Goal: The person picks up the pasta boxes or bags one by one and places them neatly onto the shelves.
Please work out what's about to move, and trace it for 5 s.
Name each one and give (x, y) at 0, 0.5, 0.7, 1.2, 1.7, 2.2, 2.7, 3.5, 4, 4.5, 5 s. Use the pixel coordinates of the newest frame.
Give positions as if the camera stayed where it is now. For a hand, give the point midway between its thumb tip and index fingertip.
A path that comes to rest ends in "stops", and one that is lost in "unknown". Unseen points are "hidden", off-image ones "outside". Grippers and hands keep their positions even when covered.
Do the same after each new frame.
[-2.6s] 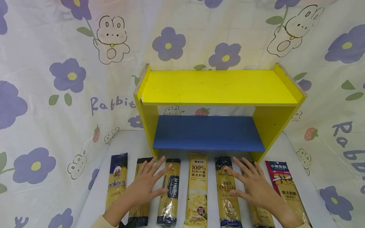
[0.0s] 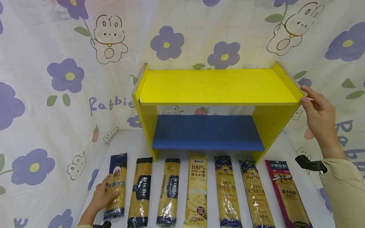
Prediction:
Ankara spaghetti bag with blue ends: (116, 186) (116, 185) (117, 185) (118, 185) (117, 185) (116, 180) (113, 168) (105, 134) (102, 113) (113, 96) (132, 87)
left hand: (124, 177) (126, 176) (128, 175) (128, 175) (127, 174) (125, 170) (121, 159) (112, 128) (109, 111) (120, 94) (137, 85)

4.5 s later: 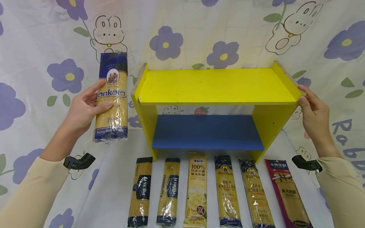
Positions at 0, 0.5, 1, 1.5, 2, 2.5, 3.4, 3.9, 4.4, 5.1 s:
Ankara spaghetti bag with blue ends: (112, 96) (132, 87) (148, 87) (151, 86) (151, 87) (154, 90) (154, 91) stops
left hand: (119, 94) (137, 85) (152, 84) (155, 83) (156, 84) (158, 86) (158, 88) (156, 88) (156, 89) (137, 83)

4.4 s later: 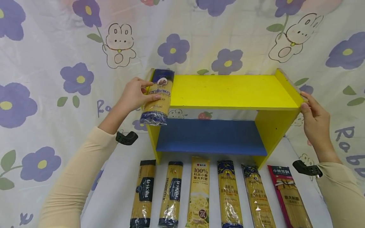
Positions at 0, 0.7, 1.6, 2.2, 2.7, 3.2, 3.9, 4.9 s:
left hand: (162, 92) (146, 87) (142, 145) (146, 177) (150, 186) (150, 185) (153, 183) (151, 182)

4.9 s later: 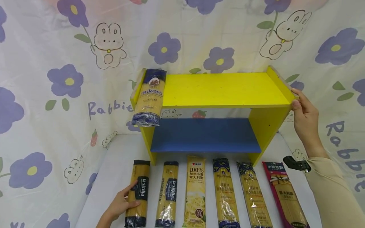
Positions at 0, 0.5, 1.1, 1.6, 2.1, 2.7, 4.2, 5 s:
La Sicilia pasta bag with dark navy label: (139, 193) (129, 179) (114, 149) (109, 123) (127, 101) (163, 89) (187, 94) (187, 94)
left hand: (146, 183) (136, 170) (121, 146) (114, 123) (131, 102) (166, 87) (190, 90) (192, 93)

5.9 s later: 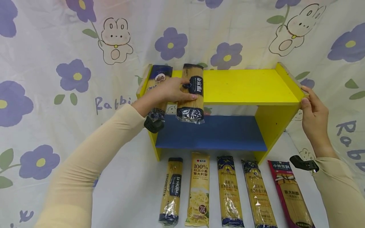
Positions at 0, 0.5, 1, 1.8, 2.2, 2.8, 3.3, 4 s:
left hand: (195, 91) (193, 91) (190, 82) (165, 99) (152, 139) (161, 174) (168, 180) (175, 182)

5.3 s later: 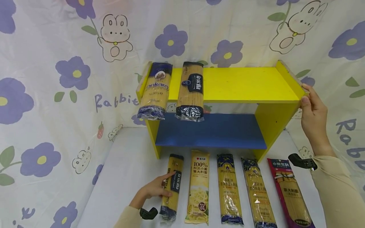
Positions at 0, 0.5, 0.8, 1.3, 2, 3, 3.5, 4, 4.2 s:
La Sicilia spaghetti bag with blue label: (172, 187) (170, 188) (170, 187) (178, 185) (197, 175) (224, 156) (230, 135) (235, 110) (234, 95)
left hand: (178, 176) (176, 177) (176, 176) (182, 175) (199, 165) (223, 147) (228, 127) (232, 101) (233, 87)

